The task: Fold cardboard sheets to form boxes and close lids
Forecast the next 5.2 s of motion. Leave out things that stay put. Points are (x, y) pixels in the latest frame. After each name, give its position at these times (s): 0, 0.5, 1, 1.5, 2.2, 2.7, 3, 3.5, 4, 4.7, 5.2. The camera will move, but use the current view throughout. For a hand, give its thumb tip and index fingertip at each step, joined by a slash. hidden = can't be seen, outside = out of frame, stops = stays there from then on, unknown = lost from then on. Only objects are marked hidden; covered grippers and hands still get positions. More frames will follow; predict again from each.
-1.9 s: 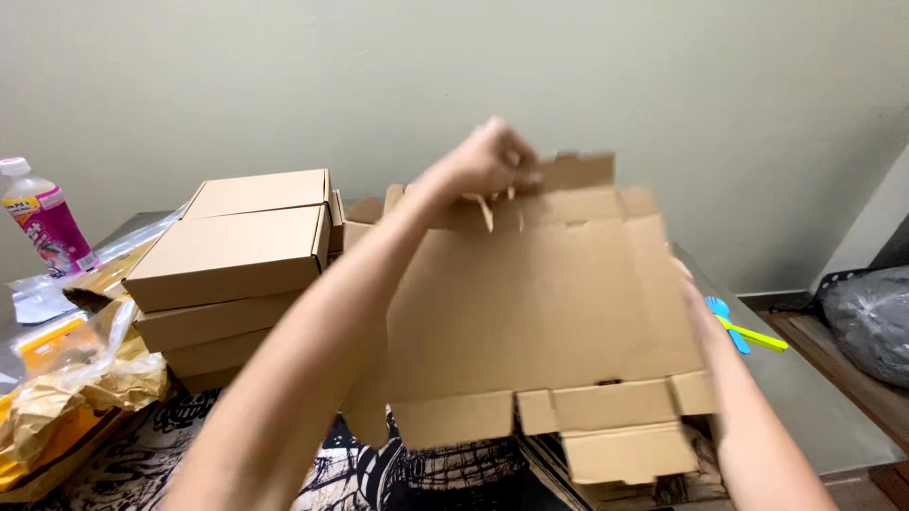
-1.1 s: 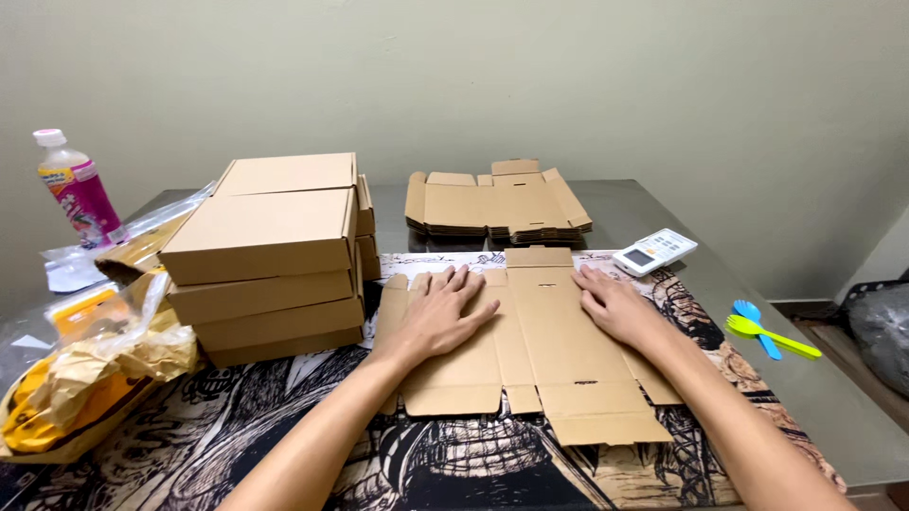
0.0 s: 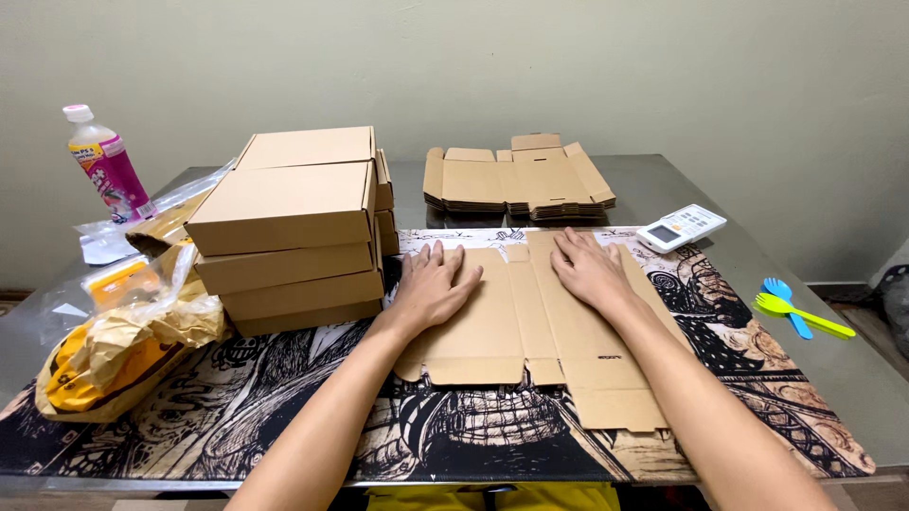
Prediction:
brown cardboard box blank: (534, 318) (568, 317) (568, 323) (562, 320) (536, 312) stops
left hand: (479, 269)/(462, 248) (464, 270)/(464, 241) (464, 265)/(459, 257) (462, 262)/(454, 248) (437, 277)/(469, 252) (496, 276)/(465, 242) (510, 280)/(484, 252) (532, 267)/(544, 239) (546, 283)/(525, 247) (557, 397)/(572, 304) (556, 395)/(571, 303)
right hand: (552, 247)/(556, 236) (587, 252)/(586, 243) (426, 367)/(446, 351) (434, 354)/(433, 349) (488, 348)/(488, 351) (499, 413)/(476, 361) (553, 388)/(531, 347) (546, 357)/(534, 352) (574, 443)/(544, 386) (610, 399)/(602, 354) (610, 362)/(601, 346)

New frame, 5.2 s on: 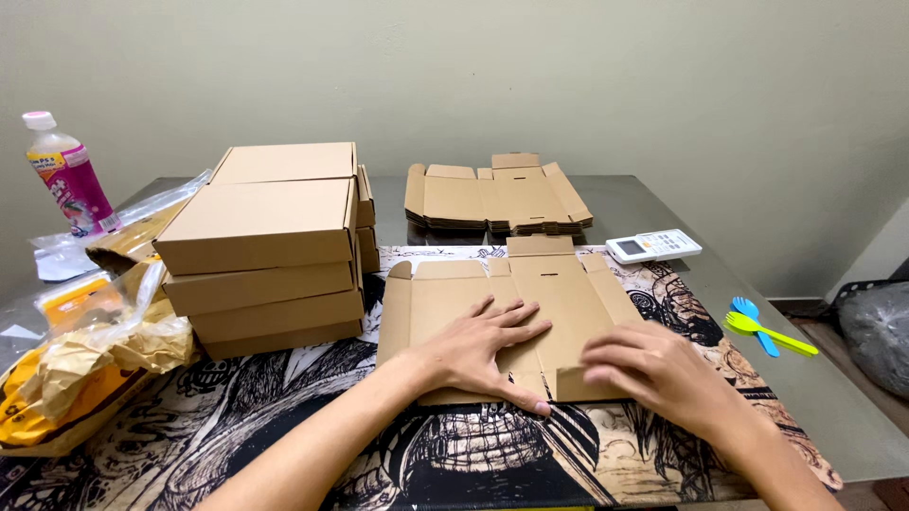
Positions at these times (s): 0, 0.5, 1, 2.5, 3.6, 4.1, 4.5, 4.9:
left hand: (538, 413)/(551, 320) (545, 419)/(550, 328) (539, 413)/(552, 321) (534, 416)/(552, 327) (543, 379)/(539, 331) (574, 424)/(548, 315) (576, 425)/(548, 317) (576, 432)/(552, 329)
right hand: (590, 378)/(580, 363) (565, 319)/(567, 311) (581, 373)/(583, 382) (589, 258)/(580, 235) (636, 321)/(610, 297) (667, 394)/(648, 365) (650, 354)/(638, 345) (635, 321)/(644, 300)

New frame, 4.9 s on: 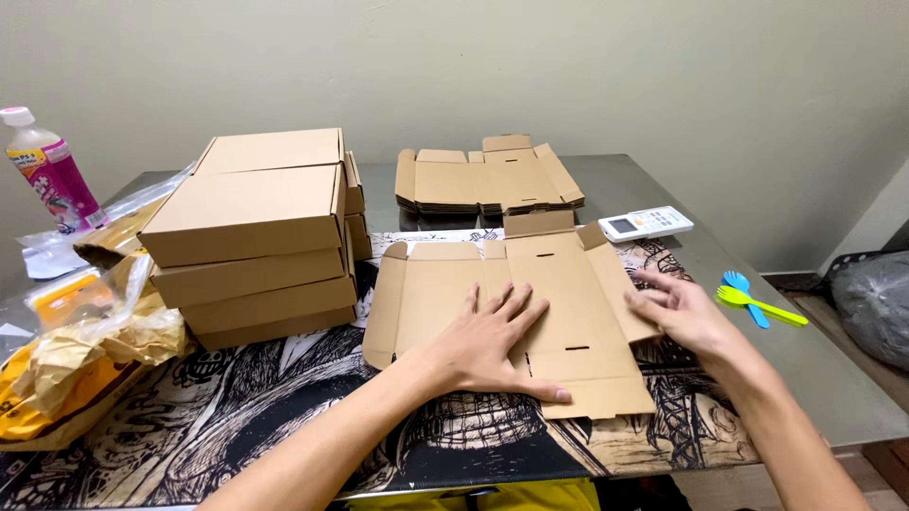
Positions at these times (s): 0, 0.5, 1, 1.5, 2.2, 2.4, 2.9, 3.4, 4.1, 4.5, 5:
brown cardboard box blank: (508, 309) (662, 131) (468, 157) (480, 172) (516, 175) (516, 185) (521, 179) (526, 190) (501, 211) (499, 215) (496, 216)
left hand: (568, 403)/(545, 305) (557, 306)/(529, 335) (468, 217)/(454, 216) (472, 225)/(465, 231) (410, 207)/(383, 161) (415, 220)/(408, 182) (451, 214)/(437, 183) (521, 266)/(464, 186) (489, 221)/(456, 214) stops
right hand: (628, 295)/(637, 274) (817, 176)/(857, 131) (577, 189)/(594, 160) (591, 203)/(604, 173) (637, 197)/(647, 175) (626, 198)/(635, 176) (618, 196)/(627, 172) (596, 194)/(603, 169) (564, 215)/(561, 180) (565, 201)/(556, 194) (528, 230)/(554, 178)

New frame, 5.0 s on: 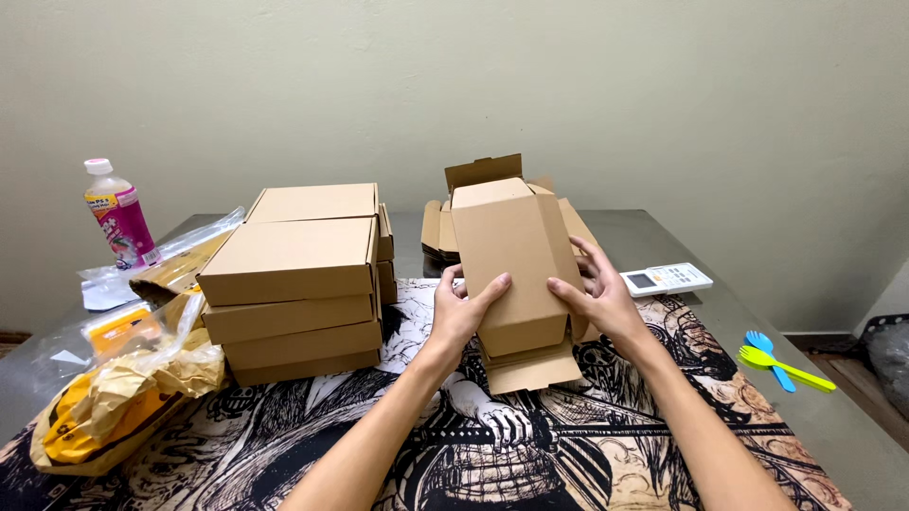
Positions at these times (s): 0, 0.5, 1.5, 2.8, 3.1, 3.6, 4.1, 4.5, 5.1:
brown cardboard box blank: (517, 270) (517, 270) (511, 273) (499, 265) (499, 267) (499, 265) (499, 264) (499, 265) (501, 271)
left hand: (506, 277)/(475, 268) (507, 279)/(477, 267) (477, 258)/(466, 265) (521, 283)/(471, 258) stops
right hand: (548, 285)/(572, 236) (549, 283)/(572, 235) (561, 264)/(551, 237) (538, 282)/(549, 249) (535, 282)/(546, 250) (537, 282)/(548, 250) (538, 282)/(550, 248) (538, 279)/(548, 250) (537, 281)/(546, 256)

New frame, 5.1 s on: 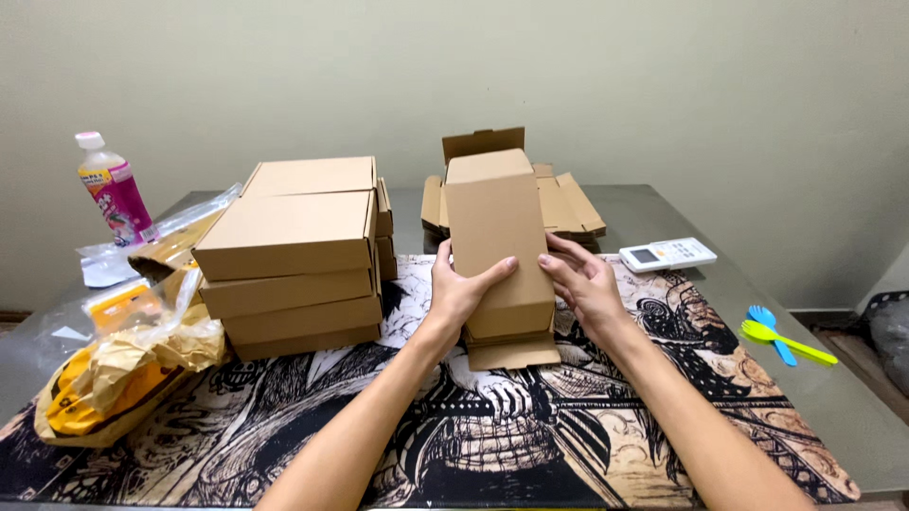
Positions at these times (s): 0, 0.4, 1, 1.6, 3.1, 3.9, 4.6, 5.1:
brown cardboard box blank: (500, 248) (508, 262) (521, 256) (511, 265) (575, 227) (503, 238) (541, 199) (511, 185)
left hand: (519, 263)/(470, 236) (506, 248)/(477, 245) (514, 238)/(508, 251) (516, 249)/(509, 241) (565, 340)/(520, 214) (456, 253)/(428, 233) (503, 247)/(494, 229) (481, 239)/(467, 240)
right hand: (536, 258)/(546, 233) (508, 253)/(525, 245) (552, 263)/(536, 280) (541, 269)/(522, 287) (566, 232)/(542, 226) (558, 248)/(551, 221) (631, 236)/(648, 214) (604, 210)/(601, 199)

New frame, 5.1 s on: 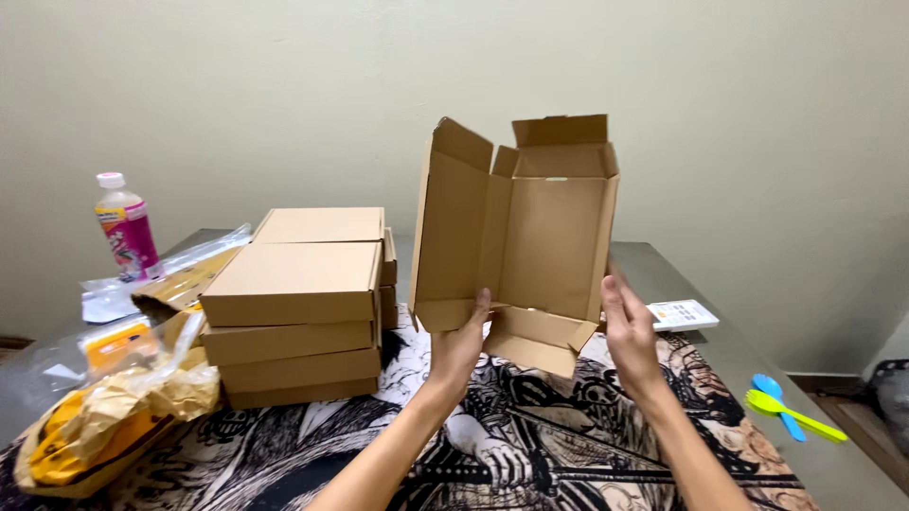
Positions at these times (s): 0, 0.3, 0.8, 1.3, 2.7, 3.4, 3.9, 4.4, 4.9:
brown cardboard box blank: (518, 241) (526, 266) (515, 266) (515, 262) (516, 231) (521, 255) (515, 257) (507, 261) (555, 244)
left hand: (486, 291)/(472, 291) (496, 297)/(476, 277) (493, 298)/(483, 295) (490, 298)/(480, 299) (484, 285)/(485, 292) (495, 304)/(487, 303) (502, 311)/(493, 314) (502, 312)/(496, 318) (512, 306)/(504, 285)
right hand: (609, 272)/(606, 259) (610, 289)/(615, 283) (548, 316)/(548, 276) (540, 323)/(538, 303) (547, 315)/(555, 285) (504, 357)/(535, 307) (504, 363)/(534, 312) (501, 367)/(531, 315) (522, 339)/(549, 315)

